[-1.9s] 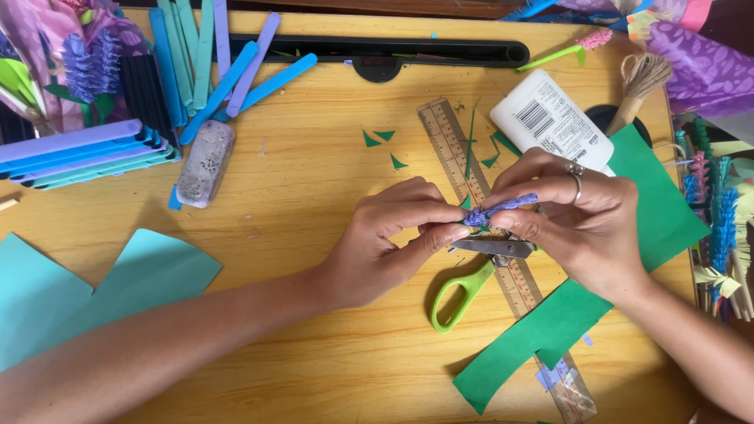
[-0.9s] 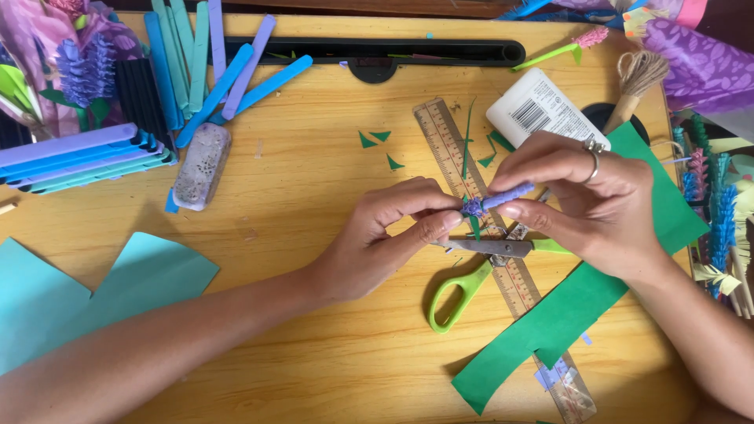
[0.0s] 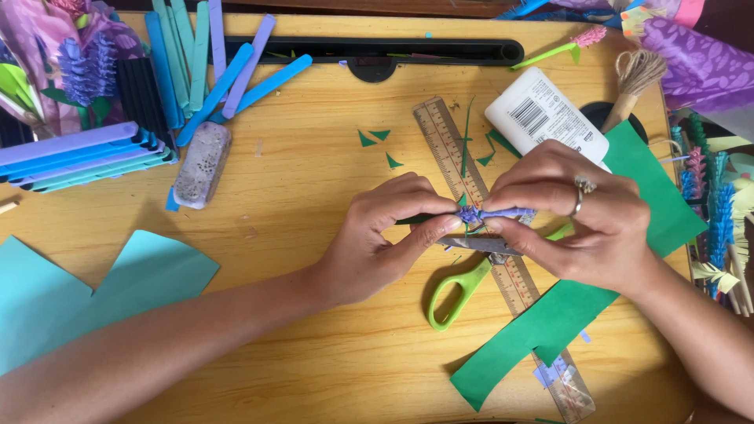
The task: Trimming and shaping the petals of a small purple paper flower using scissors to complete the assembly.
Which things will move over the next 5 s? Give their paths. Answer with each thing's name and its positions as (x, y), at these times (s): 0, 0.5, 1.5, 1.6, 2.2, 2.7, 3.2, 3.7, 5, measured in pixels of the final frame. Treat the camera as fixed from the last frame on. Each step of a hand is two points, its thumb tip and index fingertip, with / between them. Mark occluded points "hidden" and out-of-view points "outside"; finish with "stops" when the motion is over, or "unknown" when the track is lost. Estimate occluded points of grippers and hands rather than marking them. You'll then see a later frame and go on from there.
purple paper flower with green stem: (471, 214) (473, 212) (452, 179) (449, 176) (446, 174) (449, 178) (448, 177) (447, 176) (451, 182)
green-handled scissors: (496, 252) (496, 252) (496, 252) (496, 252) (488, 249) (540, 238) (577, 200) (536, 203) (547, 213)
left hand: (454, 221)/(461, 218) (457, 219)/(458, 230) (448, 206)/(447, 197) (447, 203)/(444, 195) (444, 202)/(440, 197) (446, 206)/(442, 199) (445, 203)/(443, 198) (445, 203)/(440, 196) (446, 207)/(443, 202)
right hand: (484, 223)/(488, 201) (492, 214)/(482, 192) (503, 202)/(490, 155) (514, 246)/(494, 203) (510, 274)/(489, 226) (563, 237)/(538, 238) (561, 230)/(583, 191) (520, 219)/(532, 193) (527, 216)/(544, 201)

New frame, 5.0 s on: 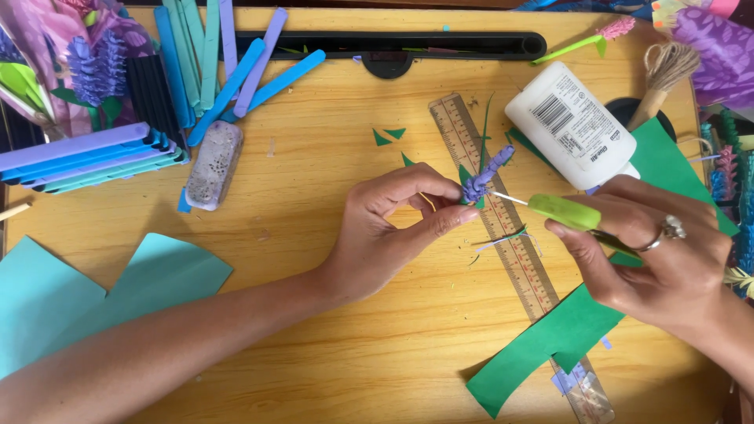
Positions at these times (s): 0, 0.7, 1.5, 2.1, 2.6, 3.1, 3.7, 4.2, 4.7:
green-handled scissors: (577, 221) (580, 223) (568, 226) (578, 229) (573, 223) (578, 232) (566, 234) (570, 235) (639, 209)
right hand: (553, 222)/(572, 207) (558, 222)/(573, 202) (553, 223)/(559, 211) (572, 221)/(570, 202) (564, 215)/(567, 199) (579, 225)/(570, 204) (578, 228)/(564, 206) (578, 222)/(564, 204) (587, 214)/(600, 189)

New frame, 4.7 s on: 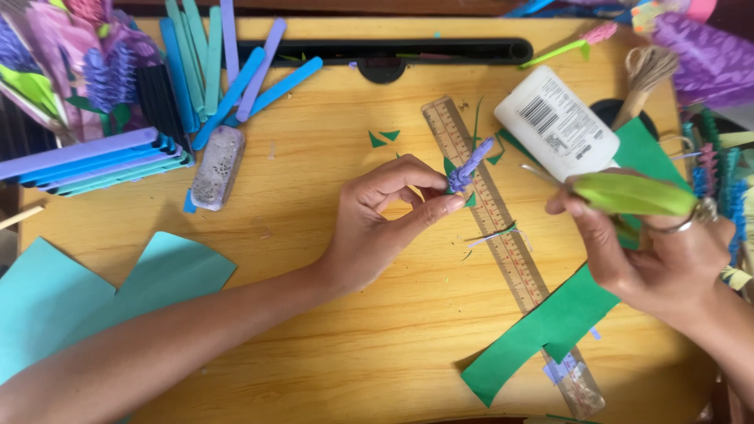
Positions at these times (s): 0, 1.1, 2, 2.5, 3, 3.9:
green-handled scissors: (613, 203) hidden outside outside outside outside

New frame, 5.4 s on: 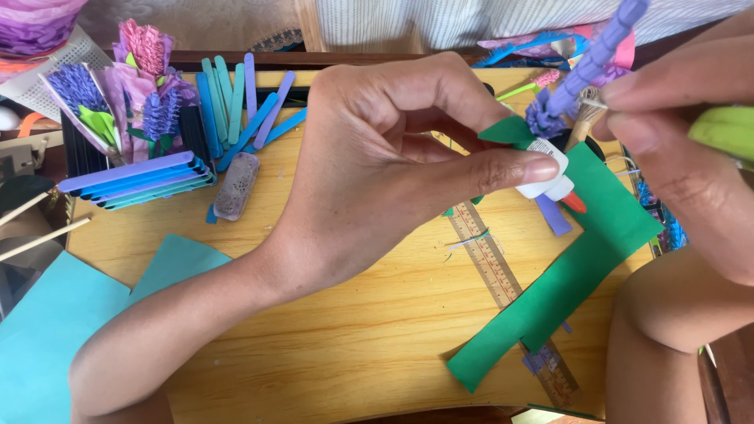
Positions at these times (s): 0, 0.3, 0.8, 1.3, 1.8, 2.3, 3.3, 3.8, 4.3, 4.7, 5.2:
purple paper flower with green stem: (550, 112) (543, 107) (546, 90) (394, 154) (399, 169) (409, 179) stops
green-handled scissors: (721, 132) (715, 124) (709, 138) (456, 190) (472, 210) (471, 219) (465, 224) (471, 231) (460, 230) (456, 221) (467, 224)
left hand: (552, 173)/(516, 160) (550, 164)/(509, 156) (541, 150)/(519, 130) (406, 175)/(394, 168) (402, 183)/(395, 177) (409, 194)/(403, 186) (404, 188)/(398, 190) (401, 182)/(390, 185) (401, 185)/(391, 185) (402, 184)/(390, 184) (405, 190)/(398, 183)
right hand: (622, 121)/(606, 91) (586, 112)/(581, 87) (520, 104)/(526, 87) (422, 169)/(422, 154) (437, 178)/(441, 178) (450, 204)/(442, 187) (445, 208)/(438, 190) (455, 216)/(446, 194) (442, 218)/(438, 199) (440, 224)/(437, 191) (444, 207)/(441, 189)

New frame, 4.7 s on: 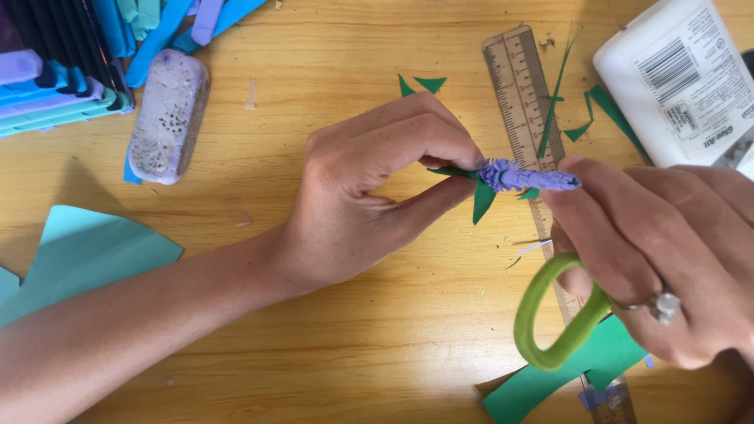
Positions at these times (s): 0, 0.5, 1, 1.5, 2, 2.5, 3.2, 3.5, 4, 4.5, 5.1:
purple paper flower with green stem: (497, 175) (510, 178) (509, 190) (512, 191) (509, 178) (490, 129) (481, 130) (485, 123) (486, 127) (498, 132) (496, 122)
green-handled scissors: (589, 265) (613, 278) (605, 287) (612, 298) (648, 281) (598, 243) (566, 257) (571, 257) (607, 259) (615, 277) (619, 290)
left hand: (490, 167)/(472, 177) (496, 184)/(487, 174) (499, 190)/(489, 184) (498, 187)/(491, 188) (500, 185)/(485, 183) (485, 162)/(466, 147) (477, 155)/(462, 140) (483, 155)/(465, 146) (491, 177)/(468, 141) (497, 180)/(478, 147) (484, 170)/(471, 143)
right hand: (554, 263)/(555, 187) (564, 224)/(567, 188) (551, 237)/(547, 208) (568, 237)/(563, 213) (584, 252)/(589, 198) (540, 206)/(537, 168) (580, 280)/(556, 231) (582, 263)/(553, 230) (589, 251)/(548, 238) (606, 271)/(566, 262) (609, 282)/(576, 274)

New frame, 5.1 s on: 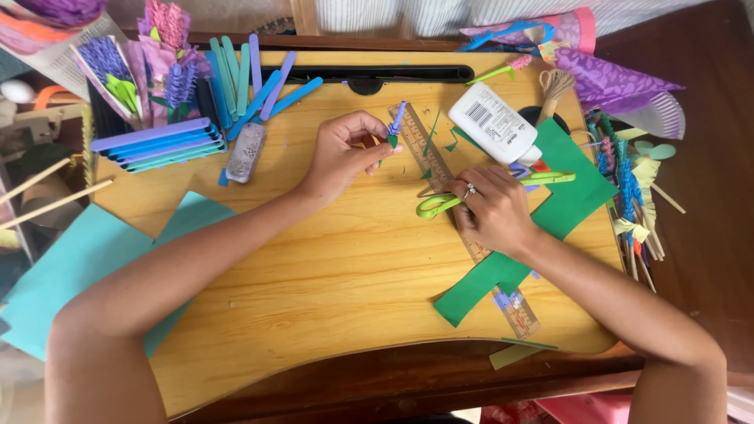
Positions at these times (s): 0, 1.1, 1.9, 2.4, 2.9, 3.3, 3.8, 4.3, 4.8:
purple paper flower with green stem: (395, 128) (467, 177) (471, 203) (437, 120) (431, 110) (435, 113) (438, 117) (439, 122) (441, 125)
green-handled scissors: (469, 196) (611, 210) (576, 229) (519, 148) (519, 132) (519, 133) (521, 138) (513, 169) (524, 145)
left hand: (395, 150)/(387, 140) (471, 218)/(450, 204) (472, 232)/(456, 222) (451, 157)/(431, 152) (443, 138)/(421, 138) (446, 143)/(426, 141) (448, 151)/(430, 149) stops
right hand: (463, 192)/(449, 193) (526, 202)/(550, 209) (505, 216)/(519, 214) (472, 139)/(468, 129) (466, 116)/(466, 115) (461, 118)/(463, 114) (461, 128)/(463, 122) (466, 122)/(465, 120) (468, 128)/(471, 122)

